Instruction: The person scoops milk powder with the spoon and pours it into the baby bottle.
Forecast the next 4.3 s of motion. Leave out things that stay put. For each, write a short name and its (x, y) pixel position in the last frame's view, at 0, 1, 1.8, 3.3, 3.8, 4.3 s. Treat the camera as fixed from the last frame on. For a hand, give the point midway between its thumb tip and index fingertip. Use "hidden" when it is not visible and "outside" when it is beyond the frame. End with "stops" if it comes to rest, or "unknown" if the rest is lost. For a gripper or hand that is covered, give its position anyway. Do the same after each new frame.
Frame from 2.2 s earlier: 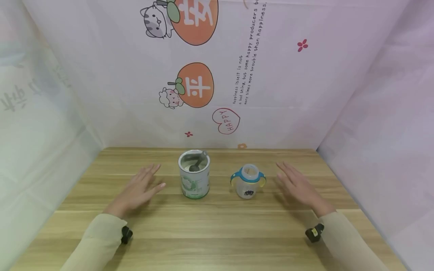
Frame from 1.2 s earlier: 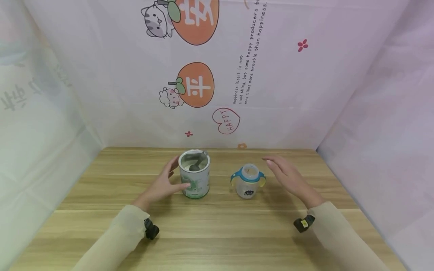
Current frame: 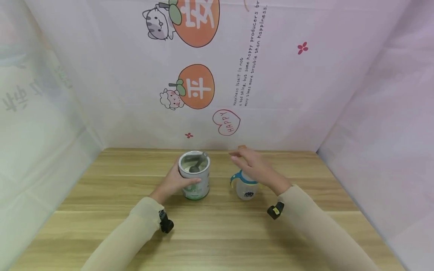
right hand: (234, 156) (210, 155) (205, 160) (198, 165) (202, 158) (209, 156)

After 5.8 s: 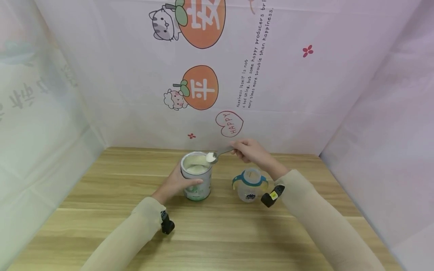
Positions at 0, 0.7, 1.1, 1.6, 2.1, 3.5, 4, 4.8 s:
metal measuring spoon: (220, 154) (246, 157) (257, 162) (264, 166) (263, 166) (261, 173) (259, 175) (262, 172)
right hand: (236, 149) (263, 155) (274, 159) (279, 162) (278, 164) (270, 177) (271, 181) (274, 178)

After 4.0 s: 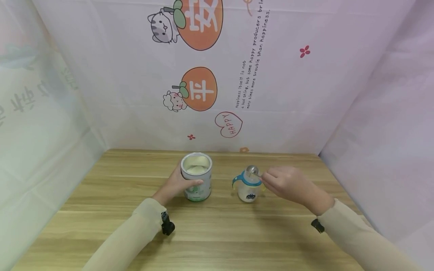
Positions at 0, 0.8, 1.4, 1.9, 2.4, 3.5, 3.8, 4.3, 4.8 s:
metal measuring spoon: (258, 175) (261, 172) (262, 169) (262, 166) (262, 163) (230, 157) (221, 155) (211, 158) (205, 160)
right hand: (270, 180) (273, 177) (275, 170) (279, 165) (279, 162) (248, 155) (238, 153) (226, 153) (216, 157)

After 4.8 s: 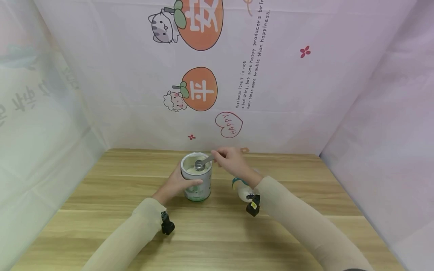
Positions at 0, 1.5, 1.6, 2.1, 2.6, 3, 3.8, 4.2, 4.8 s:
metal measuring spoon: (205, 160) (193, 169) (193, 169) (192, 169) (194, 165) (198, 164) (204, 162) (204, 160) (210, 155)
right hand: (216, 157) (201, 165) (200, 165) (199, 167) (204, 162) (209, 158) (218, 157) (219, 156) (226, 152)

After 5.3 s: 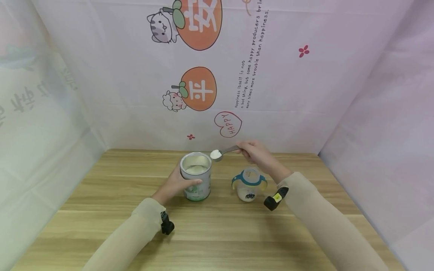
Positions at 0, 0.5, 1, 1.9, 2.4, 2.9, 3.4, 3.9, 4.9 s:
metal measuring spoon: (225, 151) (241, 154) (255, 158) (261, 164) (260, 167) (258, 171) stops
right hand: (241, 149) (258, 152) (272, 157) (277, 161) (274, 164) (271, 170) (269, 178) (270, 184) (272, 182)

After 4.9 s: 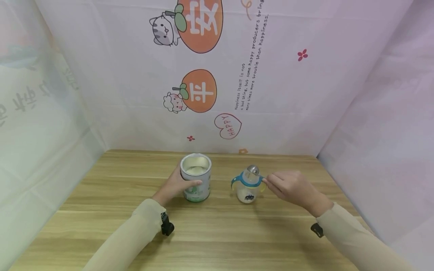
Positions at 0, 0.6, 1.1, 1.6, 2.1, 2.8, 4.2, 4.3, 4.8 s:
metal measuring spoon: (259, 175) (259, 170) (257, 168) (254, 165) (245, 164) (229, 161) (205, 161) (204, 161) (202, 166)
right hand: (271, 182) (275, 174) (274, 168) (271, 164) (262, 164) (246, 160) (217, 158) (216, 158) (212, 165)

